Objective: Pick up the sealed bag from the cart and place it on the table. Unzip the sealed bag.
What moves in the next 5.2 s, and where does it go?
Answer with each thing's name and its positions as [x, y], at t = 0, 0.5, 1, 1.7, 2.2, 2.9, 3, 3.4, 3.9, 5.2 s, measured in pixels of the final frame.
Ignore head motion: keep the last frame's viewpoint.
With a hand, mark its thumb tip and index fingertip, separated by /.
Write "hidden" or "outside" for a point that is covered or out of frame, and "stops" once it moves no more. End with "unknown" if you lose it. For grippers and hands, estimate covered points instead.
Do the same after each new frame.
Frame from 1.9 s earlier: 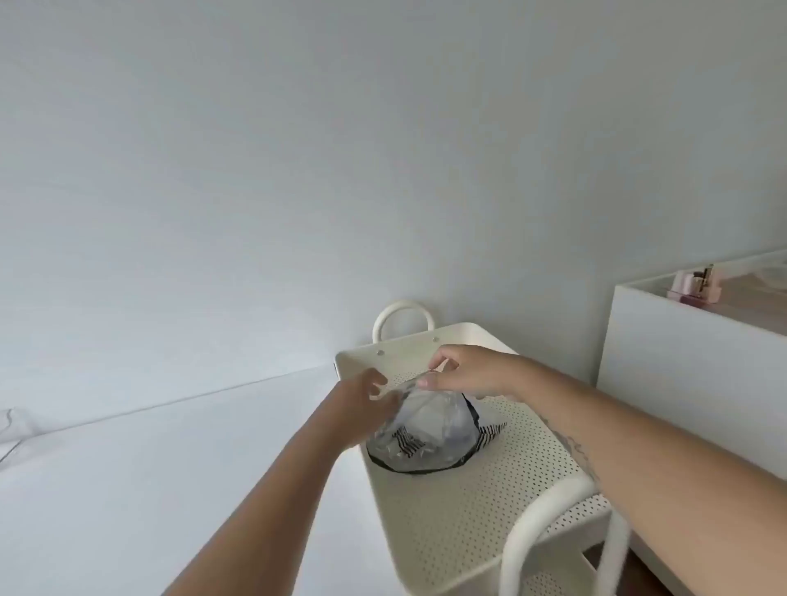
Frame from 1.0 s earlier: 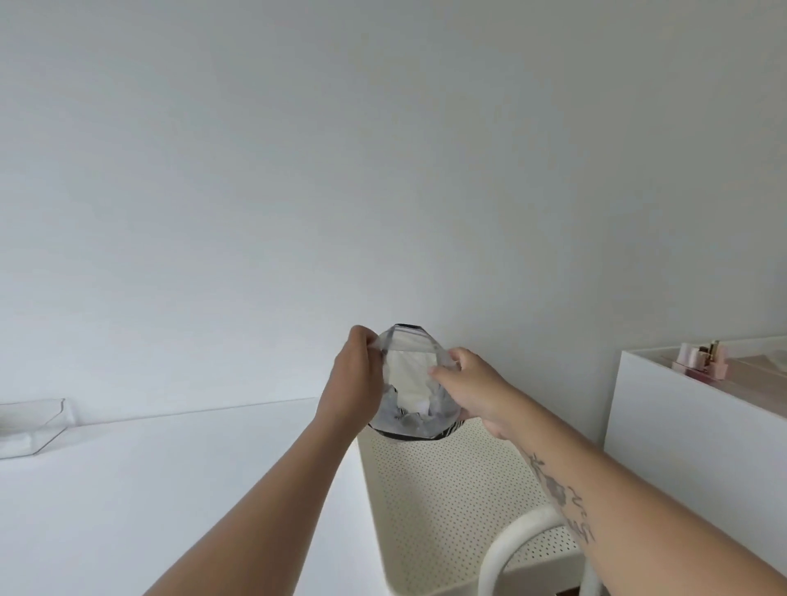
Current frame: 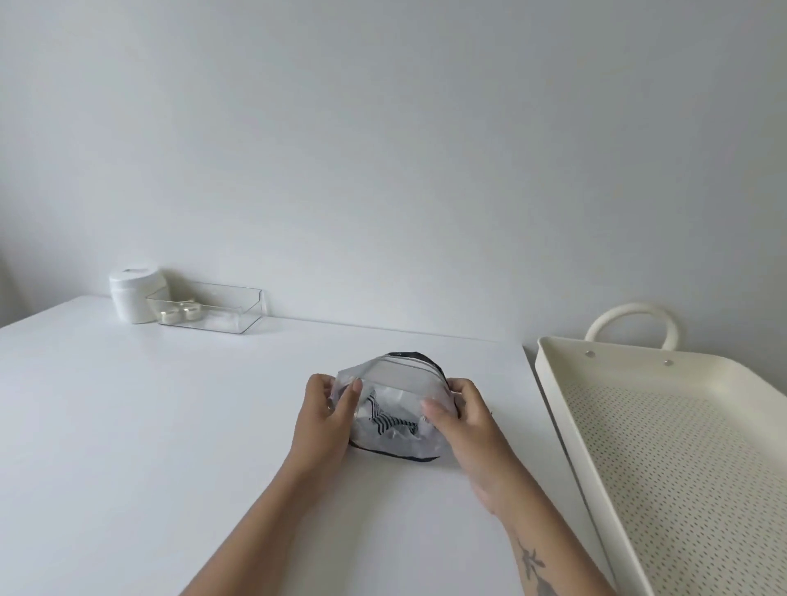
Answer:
clear zip bag with black stripes: [396, 407] [392, 412] [399, 406] [393, 390] [412, 386] [396, 378] [395, 378] [399, 363] [403, 370] [365, 389]
left hand: [358, 382]/[349, 397] [346, 388]/[354, 404] [349, 392]/[333, 400] [326, 372]/[331, 366] [338, 368]/[347, 363] [309, 389]/[320, 380] [307, 385]/[320, 376] [312, 376]/[322, 353] [302, 382]/[318, 373] [387, 407]/[391, 413]
right hand: [421, 399]/[429, 393] [432, 402]/[439, 402] [443, 403]/[455, 409] [455, 385]/[455, 382] [480, 385]/[473, 389] [475, 400]/[455, 385] [476, 401]/[454, 384] [464, 399]/[461, 357] [486, 395]/[469, 377] [430, 397]/[419, 390]

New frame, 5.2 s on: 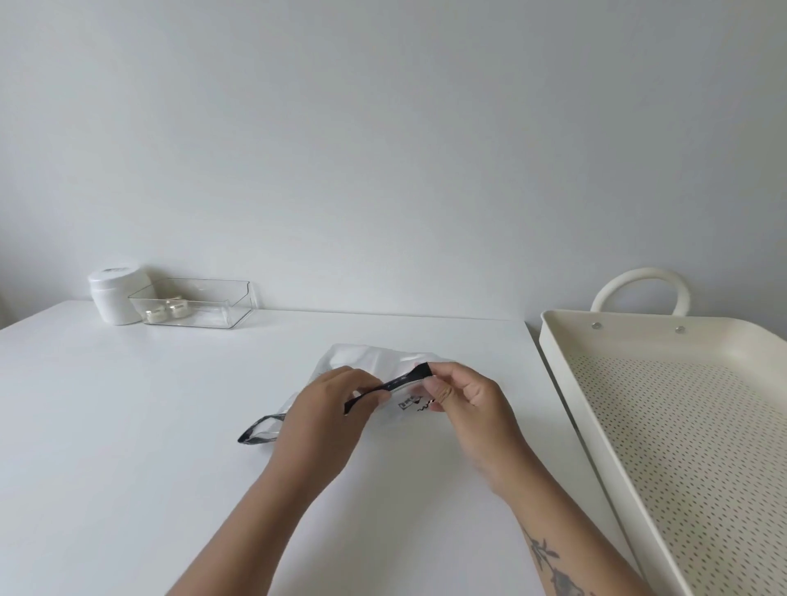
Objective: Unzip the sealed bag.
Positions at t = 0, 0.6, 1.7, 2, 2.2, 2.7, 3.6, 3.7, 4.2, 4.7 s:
clear zip bag with black stripes: [357, 375] [335, 382] [342, 376] [341, 381] [341, 382] [352, 385] stops
left hand: [382, 393]/[386, 399] [381, 389]/[385, 398] [370, 379]/[374, 384] [381, 392]/[384, 393] [384, 398]/[384, 399] [388, 406]/[386, 407] [389, 411]/[388, 413] [389, 412]/[388, 414] [387, 403]/[387, 407] [375, 401]/[375, 404]
right hand: [427, 379]/[415, 373] [408, 392]/[406, 388] [404, 379]/[400, 378] [400, 396]/[399, 399] [401, 399]/[399, 403] [397, 402]/[398, 403] [395, 405]/[395, 411] [394, 406]/[394, 412] [394, 400]/[393, 403] [396, 398]/[392, 403]

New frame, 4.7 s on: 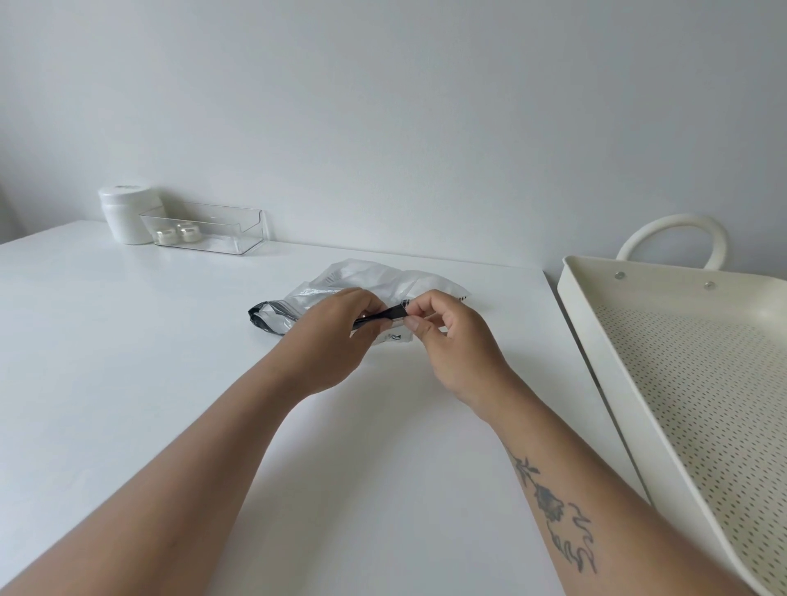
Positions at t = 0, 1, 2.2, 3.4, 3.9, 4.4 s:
clear zip bag with black stripes: [359, 294] [368, 297] [354, 298] [381, 305] [389, 300] [403, 299]
left hand: [384, 317]/[384, 321] [374, 312]/[370, 315] [388, 321]/[384, 328] [366, 322]/[368, 327] [351, 318]/[349, 320] [366, 326]/[364, 325]
right hand: [407, 315]/[402, 318] [424, 313]/[427, 312] [408, 333]/[407, 342] [426, 330]/[440, 345] [452, 321]/[456, 336] [409, 334]/[413, 310]

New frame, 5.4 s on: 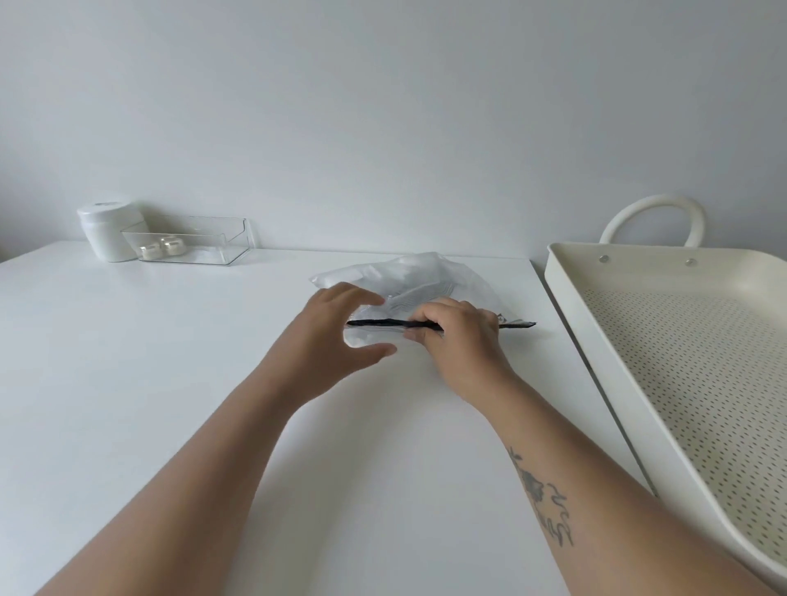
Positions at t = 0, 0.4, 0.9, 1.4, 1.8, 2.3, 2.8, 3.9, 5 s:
clear zip bag with black stripes: [408, 295] [404, 297] [410, 295] [387, 295] [358, 292] [333, 291] [338, 295] [352, 295] [388, 297]
left hand: [392, 351]/[384, 308] [358, 333]/[361, 330] [384, 338]/[386, 327] [370, 318]/[370, 325] [364, 328]/[360, 314] [349, 312]/[359, 313] [373, 318]/[374, 324] [379, 316]/[380, 323] [344, 327]/[345, 329]
right hand: [406, 325]/[408, 328] [399, 329]/[404, 331] [393, 334]/[392, 331] [405, 328]/[410, 334] [427, 319]/[425, 322] [405, 322]/[409, 315] [408, 314]/[420, 326] [407, 323]/[412, 320] [436, 321]/[434, 329]

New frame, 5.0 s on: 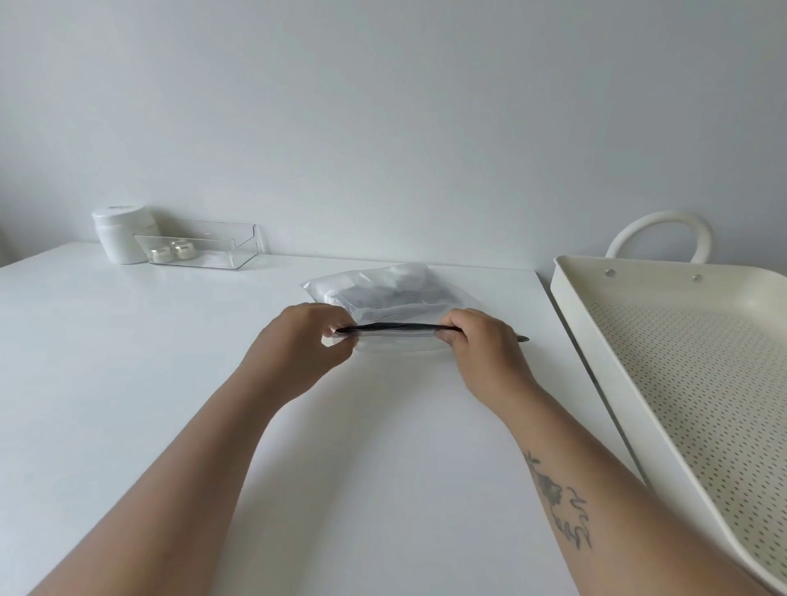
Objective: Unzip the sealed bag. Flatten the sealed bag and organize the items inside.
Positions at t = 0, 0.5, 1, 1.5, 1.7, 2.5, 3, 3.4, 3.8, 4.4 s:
clear zip bag with black stripes: [396, 306] [397, 306] [393, 304] [358, 325] [358, 326] [364, 326] [393, 355] [406, 359] stops
left hand: [352, 335]/[353, 337] [367, 337]/[371, 334] [367, 345]/[368, 341] [357, 331]/[369, 325] [349, 324]/[342, 303] [369, 348]/[376, 333] [354, 336]/[352, 310] [356, 338]/[354, 309] [364, 342]/[358, 317] [368, 348]/[363, 319]
right hand: [443, 331]/[440, 339] [402, 335]/[398, 329] [397, 337]/[390, 339] [467, 328]/[439, 328] [386, 341]/[382, 319] [397, 360]/[390, 332] [393, 318]/[389, 302] [374, 323]/[373, 295] [377, 327]/[381, 301] [445, 313]/[456, 292]

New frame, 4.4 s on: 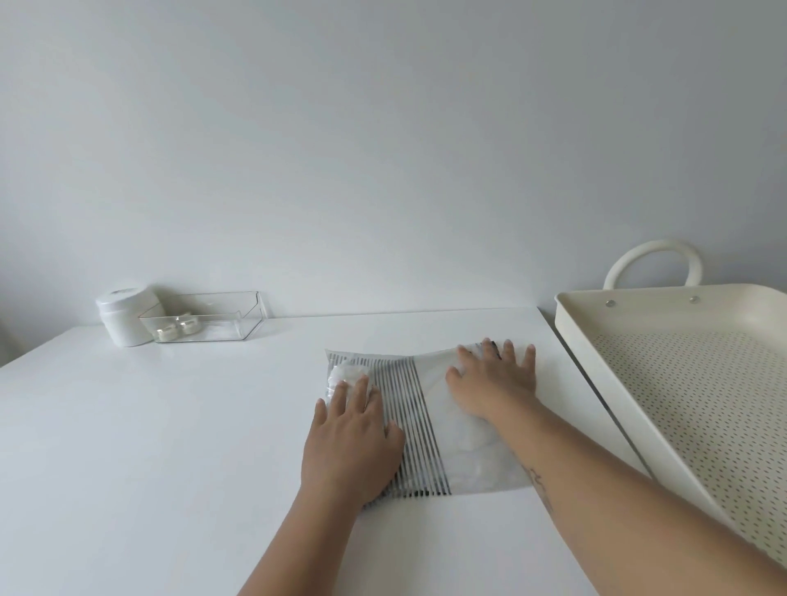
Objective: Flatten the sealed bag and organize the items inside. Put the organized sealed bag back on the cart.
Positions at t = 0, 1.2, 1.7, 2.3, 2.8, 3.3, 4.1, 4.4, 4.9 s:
clear zip bag with black stripes: [430, 423] [429, 422] [428, 426] [434, 433] [432, 431] [432, 435] [448, 445] [453, 438] [457, 427]
left hand: [390, 417]/[379, 384] [396, 426]/[392, 405] [401, 443]/[389, 414] [374, 409]/[370, 373] [383, 411]/[365, 369] [408, 448]/[378, 405] [476, 485]/[444, 453] [450, 477]/[424, 428] [458, 487]/[465, 483]
right hand: [458, 366]/[465, 341] [416, 406]/[394, 379] [453, 432]/[457, 389] [411, 389]/[384, 359] [455, 379]/[459, 352] [419, 439]/[411, 402] [518, 464]/[500, 425] [495, 514]/[495, 450] [551, 473]/[535, 480]

